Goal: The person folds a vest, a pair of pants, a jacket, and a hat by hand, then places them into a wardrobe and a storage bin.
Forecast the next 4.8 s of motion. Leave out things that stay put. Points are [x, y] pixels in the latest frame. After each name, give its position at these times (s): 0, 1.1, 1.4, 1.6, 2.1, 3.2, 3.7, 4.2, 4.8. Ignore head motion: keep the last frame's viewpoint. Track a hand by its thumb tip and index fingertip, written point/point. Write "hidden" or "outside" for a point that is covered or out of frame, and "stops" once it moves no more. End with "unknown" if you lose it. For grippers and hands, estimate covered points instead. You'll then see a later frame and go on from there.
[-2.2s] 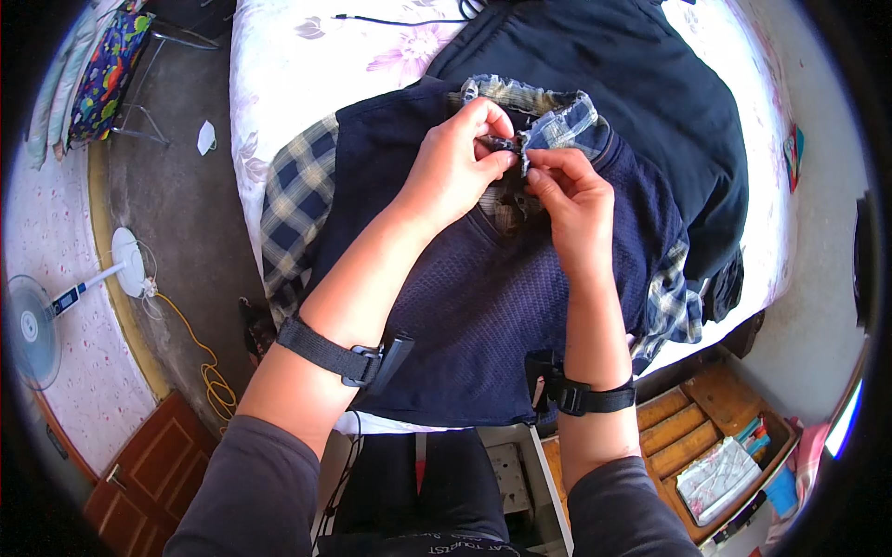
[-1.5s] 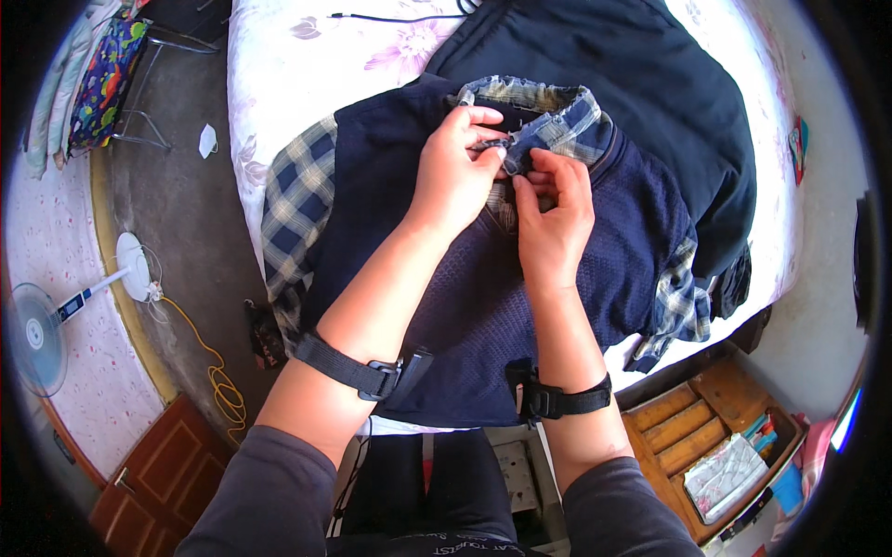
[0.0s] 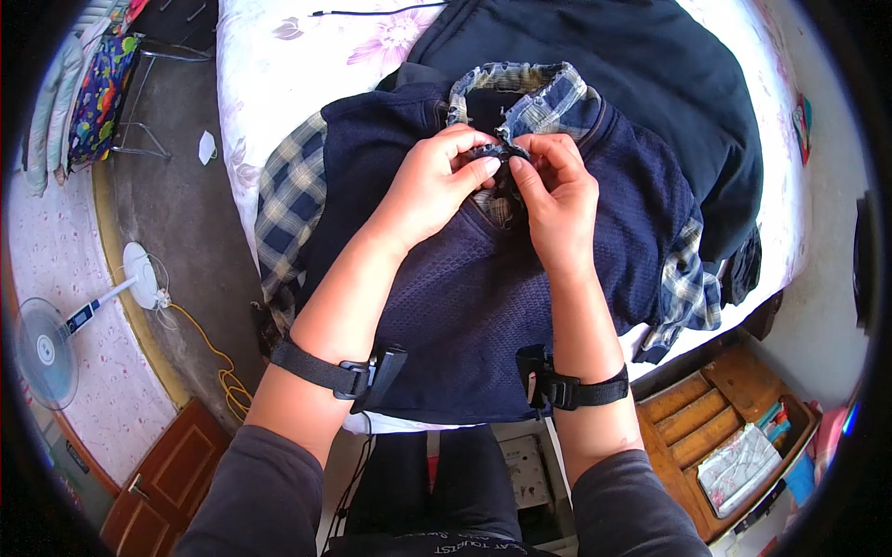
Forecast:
navy vest with plaid sleeves and collar: [471, 258] [469, 260] [475, 256] [489, 260] [489, 253] [523, 282] [483, 252] [455, 266] [442, 276]
left hand: [501, 163]/[502, 157] [505, 153]/[498, 155] [511, 165]/[502, 157] [522, 189]/[523, 180] [495, 140]/[506, 96] [463, 293]/[484, 233] [366, 304]/[350, 270] [295, 314]/[285, 306] [242, 310]/[247, 317]
right hand: [513, 161]/[518, 145] [508, 166]/[516, 152] [544, 168]/[551, 143] [556, 138]/[589, 121] [560, 139]/[583, 91] [746, 342]/[744, 324] [773, 345]/[778, 325] [515, 298]/[514, 271] [586, 230]/[618, 183]

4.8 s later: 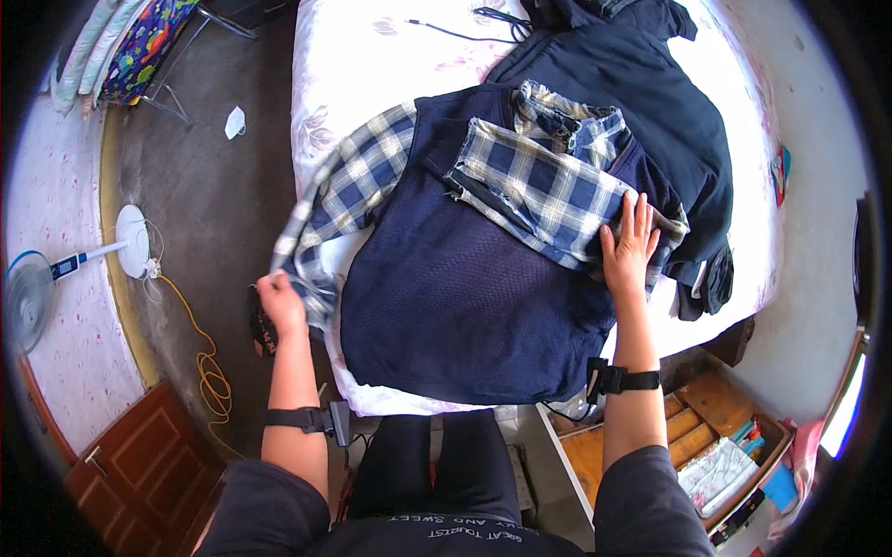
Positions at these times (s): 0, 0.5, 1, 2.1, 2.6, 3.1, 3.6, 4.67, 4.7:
navy vest with plaid sleeves and collar: [495, 251] [522, 252] [529, 234] [555, 245] [535, 251] [533, 265] [595, 241] [597, 284] [587, 305]
left hand: [278, 270]/[280, 278] [455, 191]/[469, 189] [452, 243]/[452, 190] [413, 224]/[431, 189] [374, 311]/[359, 294] [370, 358]/[375, 335] [345, 113]/[389, 109] [322, 256]/[341, 214] [309, 287]/[327, 237]
right hand: [604, 229]/[630, 195] [586, 231]/[576, 207] [620, 211]/[621, 207] [674, 258]/[671, 261] [580, 352]/[597, 348] [559, 409]/[562, 396] [725, 282]/[711, 259] [648, 359]/[648, 333] [637, 381]/[638, 353]

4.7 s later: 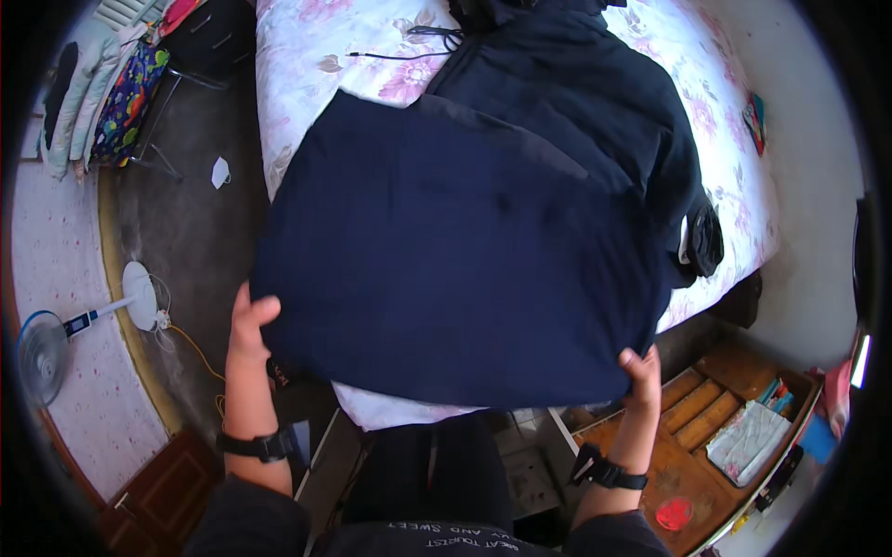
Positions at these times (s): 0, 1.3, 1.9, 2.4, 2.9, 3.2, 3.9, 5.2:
navy vest with plaid sleeves and collar: [457, 265] [408, 382] [397, 423] stops
dark gray pants: [509, 136] [447, 209] [456, 260] [395, 294] [376, 307] [388, 337] [410, 324] [297, 348]
left hand: [272, 304]/[287, 260] [393, 366]/[375, 322] [392, 356]/[364, 318] [309, 337]/[329, 328] [334, 327]/[315, 294] [307, 319]/[286, 293] [410, 332]/[381, 298] [184, 311]/[184, 303]
right hand: [621, 354]/[621, 325] [474, 253]/[488, 240] [610, 319]/[573, 261] [466, 354]/[471, 351] [493, 279]/[507, 262] [548, 335]/[558, 319] [396, 393]/[381, 355] [565, 355]/[575, 294]

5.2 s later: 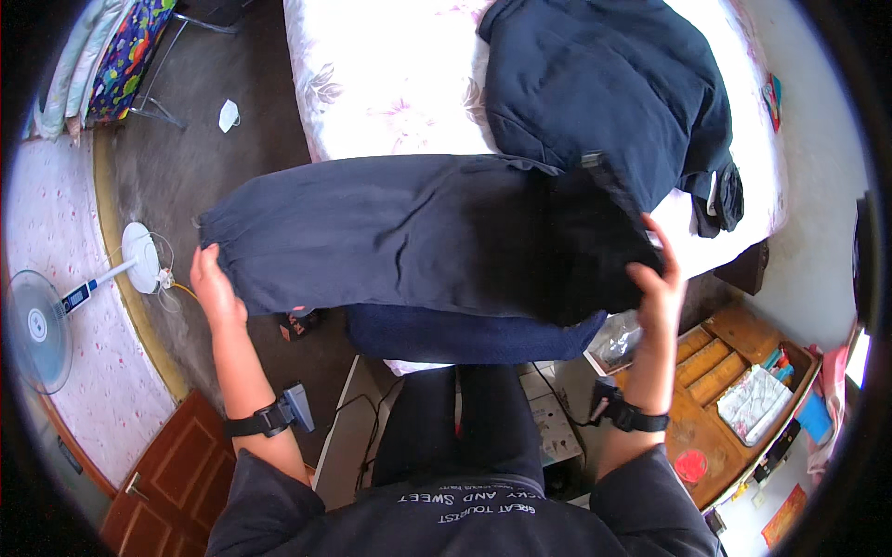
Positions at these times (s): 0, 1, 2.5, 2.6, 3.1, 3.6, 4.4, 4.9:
dark gray pants: [432, 234] [466, 243] [445, 231] [452, 229] [465, 203] [407, 33] [412, 39] [412, 39]
dark zip-up jacket: [606, 91] [606, 91] [606, 91] [606, 91] [606, 91] [606, 91] [647, 87] [649, 190]
left hand: [210, 246]/[208, 239] [269, 258]/[245, 236] [367, 293]/[361, 282] [386, 283]/[364, 273] [440, 247]/[401, 204] [333, 101]/[273, 106] [451, 245]/[448, 214] [465, 226]/[455, 172]
right hand: [635, 278]/[642, 222] [645, 271]/[656, 261] [496, 258]/[500, 232] [538, 230]/[558, 206] [524, 213]/[534, 194] [550, 32]/[561, 17] [670, 154]/[674, 125] [696, 379]/[697, 341]

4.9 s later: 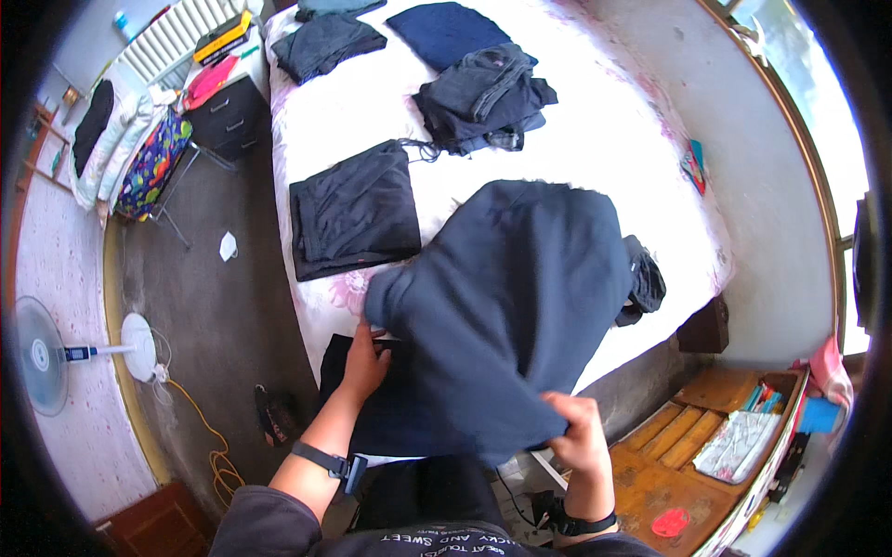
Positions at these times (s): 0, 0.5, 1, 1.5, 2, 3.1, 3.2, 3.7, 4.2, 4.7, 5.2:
dark zip-up jacket: [502, 306] [474, 415] [539, 410] [377, 474] [411, 283] [410, 292] [405, 292] [419, 303] [416, 310] [414, 321] [414, 317]
left hand: [387, 352]/[376, 315] [387, 383]/[395, 355] [95, 366]/[100, 321] unknown
right hand: [551, 433]/[534, 404] [597, 531]/[596, 525] unknown

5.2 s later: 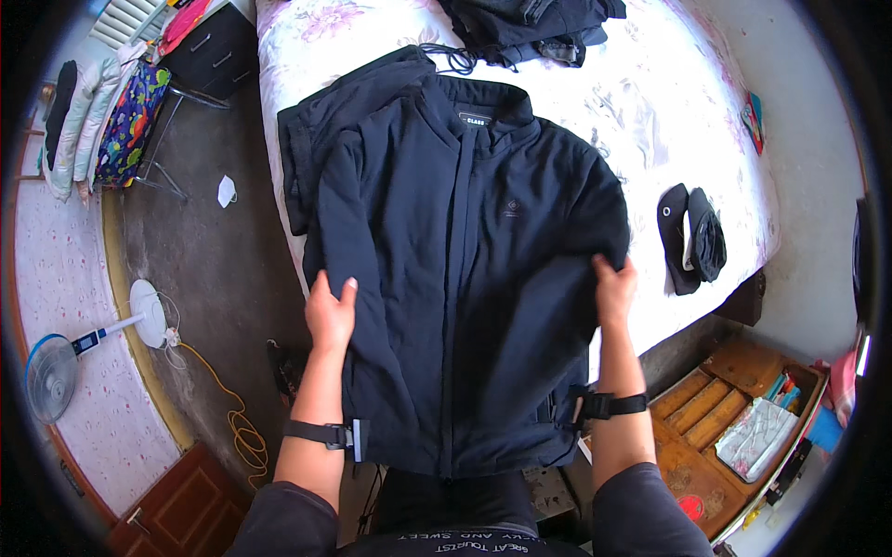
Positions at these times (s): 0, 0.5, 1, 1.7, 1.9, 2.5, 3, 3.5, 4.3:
dark zip-up jacket: [457, 272] [477, 255] [473, 257] [478, 259] [480, 254] [477, 255] [469, 265] [469, 265] [453, 262]
left hand: [351, 282]/[327, 269] [317, 211]/[294, 207] [421, 352]/[362, 304] [422, 336]/[375, 290] [424, 337]/[375, 288] unknown
right hand: [597, 259]/[604, 250] [642, 213]/[675, 218] [561, 345]/[557, 350] [758, 295]/[775, 292] [713, 244]/[731, 203] [579, 235]/[582, 216] [505, 205]/[522, 164] [409, 214]/[407, 166] [440, 294]/[445, 253]

